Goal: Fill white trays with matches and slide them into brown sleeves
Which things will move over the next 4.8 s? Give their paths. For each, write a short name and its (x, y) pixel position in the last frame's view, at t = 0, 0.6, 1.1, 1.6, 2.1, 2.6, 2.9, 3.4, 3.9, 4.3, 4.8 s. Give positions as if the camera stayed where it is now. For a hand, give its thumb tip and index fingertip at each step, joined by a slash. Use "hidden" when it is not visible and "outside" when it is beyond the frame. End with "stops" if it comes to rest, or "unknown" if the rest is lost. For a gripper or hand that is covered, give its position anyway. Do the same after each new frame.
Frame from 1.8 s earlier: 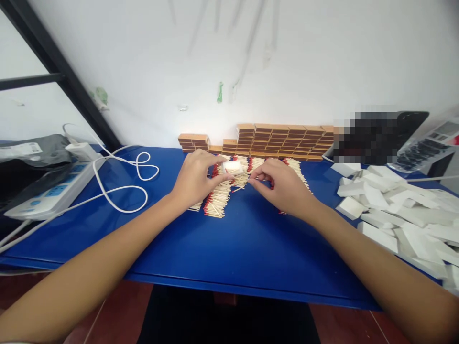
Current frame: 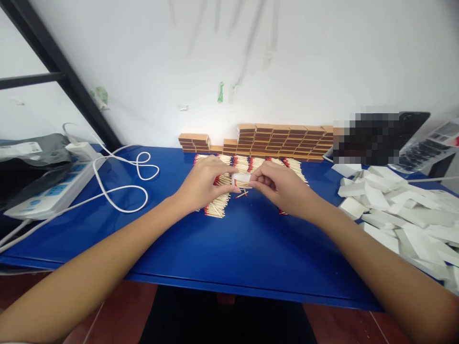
white matchbox tray: (241, 180) (233, 172) (234, 172) (234, 172) (240, 178) (242, 184) (240, 178) (235, 171) (233, 169) (234, 170) (240, 178)
red-tipped match: (242, 194) (242, 194) (241, 196) (241, 198) (246, 179) hidden hidden hidden hidden hidden hidden
red-tipped match: (239, 190) (239, 190) (239, 190) (239, 190) (239, 190) (239, 190) (239, 190) (239, 190) (242, 193) (238, 194) (247, 176)
left hand: (241, 190)/(240, 175) (231, 181)/(229, 166) (232, 182)/(230, 166) (232, 181)/(229, 166) (239, 191)/(237, 173) (246, 196)/(243, 179) (240, 189)/(236, 172) (232, 178)/(229, 165) (232, 178)/(228, 163) (232, 178)/(228, 164) (239, 189)/(236, 173)
right hand: (252, 182)/(253, 185) (252, 188)/(243, 190) (247, 191)/(248, 195) (243, 194)/(247, 199) (252, 178)/(253, 181) (248, 181)/(249, 184) (251, 180)/(251, 183) (242, 185)/(245, 191) (247, 186)/(250, 191) (242, 192)/(246, 195) (252, 177)/(255, 180)

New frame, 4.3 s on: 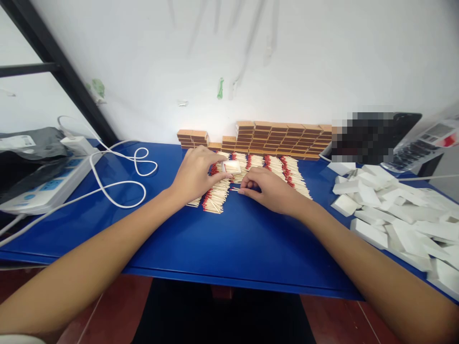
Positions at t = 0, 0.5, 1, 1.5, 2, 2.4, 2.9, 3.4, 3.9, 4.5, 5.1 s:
white matchbox tray: (232, 167) (238, 175) (240, 180) (239, 181) (239, 182) (238, 180) (238, 179) (237, 178) (239, 182) (241, 176) (239, 175)
red-tipped match: (236, 190) (244, 172) hidden hidden hidden hidden hidden hidden hidden hidden hidden
left hand: (230, 175)/(227, 161) (237, 186)/(234, 170) (242, 191)/(239, 175) (243, 193)/(240, 177) (244, 194)/(241, 178) (242, 192)/(240, 176) (243, 190)/(240, 175) (243, 190)/(240, 175) (244, 194)/(241, 179) (242, 186)/(238, 172) (239, 183)/(234, 169)
right hand: (239, 189)/(243, 191) (250, 174)/(253, 177) (245, 177)/(247, 180) (245, 180)/(246, 184) (247, 179)/(248, 183) (245, 181)/(240, 185) (246, 180)/(240, 183) (245, 181)/(241, 184) (244, 183)/(242, 186) (250, 175)/(248, 178) (249, 175)/(247, 181)

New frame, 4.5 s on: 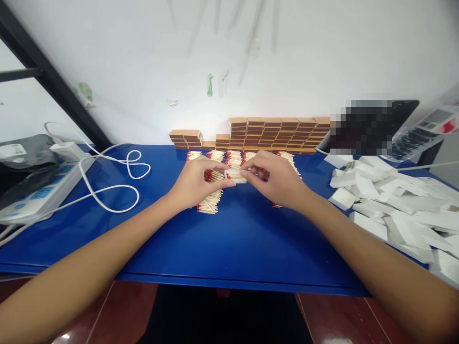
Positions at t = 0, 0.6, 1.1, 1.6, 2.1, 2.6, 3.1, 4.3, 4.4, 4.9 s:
white matchbox tray: (235, 175) (232, 174) (224, 165) (225, 166) (225, 168) (226, 170) (227, 172) (237, 181) stops
small bunch of matches: hidden hidden hidden (237, 185) (238, 186) (237, 187) (245, 176) (241, 177) hidden hidden
left hand: (235, 185)/(231, 171) (232, 182)/(227, 169) (223, 173)/(218, 161) (223, 173)/(219, 162) (224, 175)/(219, 163) (225, 176)/(220, 164) (228, 180)/(223, 167) (236, 192)/(234, 176) stops
right hand: (243, 173)/(242, 176) (242, 174)/(241, 180) (241, 181)/(241, 185) (246, 185)/(248, 187) (247, 184)/(251, 188) (242, 187)/(246, 192) (248, 177)/(255, 185) (247, 178)/(248, 178) (247, 177)/(248, 179) (246, 181)/(247, 180)

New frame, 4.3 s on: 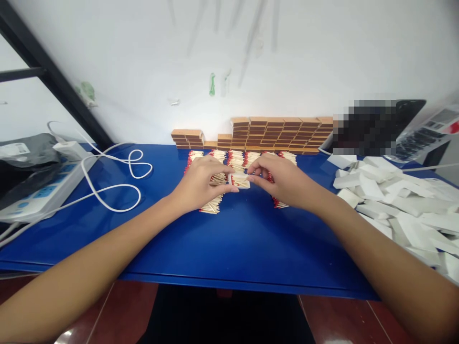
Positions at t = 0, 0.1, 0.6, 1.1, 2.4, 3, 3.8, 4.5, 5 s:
white matchbox tray: (239, 181) (239, 181) (239, 182) (236, 177) (224, 161) (225, 162) (239, 176) (225, 163) (226, 166)
red-tipped match: hidden hidden hidden hidden hidden hidden hidden (233, 183) (241, 189)
left hand: (238, 192)/(236, 176) (238, 192)/(236, 175) (238, 193)/(236, 176) (235, 187)/(232, 172) (228, 168)/(219, 157) (226, 171)/(219, 159) (241, 190)/(236, 174) (224, 171)/(220, 159) (224, 173)/(220, 161)
right hand: (249, 177)/(250, 177) (250, 177)/(250, 178) (248, 181)/(249, 180) (251, 174)/(254, 177) (242, 184)/(244, 190) (239, 190)/(242, 192) (246, 177)/(248, 180) (240, 183)/(240, 187) (250, 187)/(251, 190)

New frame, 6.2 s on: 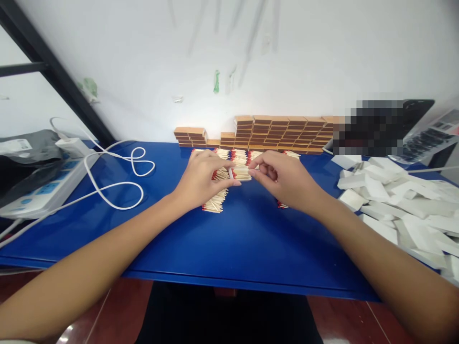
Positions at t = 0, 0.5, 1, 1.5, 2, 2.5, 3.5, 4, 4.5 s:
white matchbox tray: (240, 174) (228, 161) (229, 161) (229, 161) (229, 160) (228, 161) (240, 175) stops
red-tipped match: hidden hidden hidden (240, 187) (242, 190) (242, 192) (242, 175) hidden hidden
left hand: (239, 184)/(235, 169) (230, 169)/(224, 157) (229, 169)/(223, 157) (229, 169)/(224, 158) (229, 170)/(223, 158) (229, 170)/(223, 157) (240, 187)/(236, 170) (241, 184)/(235, 170) (242, 189)/(237, 174)
right hand: (252, 172)/(251, 174) (245, 180)/(246, 183) (246, 181)/(248, 185) (245, 184)/(248, 188) (250, 187)/(252, 191) (247, 187)/(253, 193) (249, 175)/(251, 178) (251, 178)/(251, 182) (248, 182)/(250, 185)

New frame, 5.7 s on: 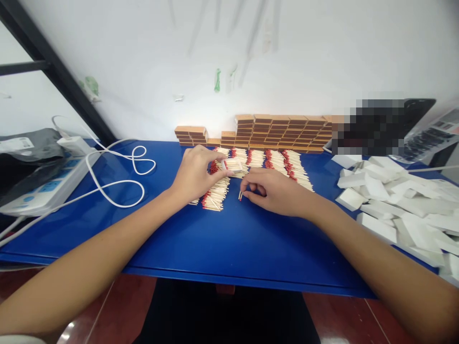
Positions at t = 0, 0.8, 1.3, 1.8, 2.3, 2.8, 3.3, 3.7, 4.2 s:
white matchbox tray: (232, 164) (233, 165) (233, 166) (234, 165) (236, 169) (242, 175) stops
pair of red-tipped matches: (241, 194) (241, 193) (241, 190) (242, 189) (246, 178) hidden hidden hidden hidden
left hand: (231, 172)/(227, 161) (231, 173)/(227, 161) (232, 173)/(227, 160) (233, 173)/(227, 161) (235, 178)/(230, 165) (243, 188)/(239, 171) stops
right hand: (247, 193)/(245, 197) (247, 194)/(250, 199) (248, 188)/(254, 192) (244, 191)/(249, 192) (253, 179)/(256, 184) (250, 177)/(251, 181) (248, 177)/(250, 180) stops

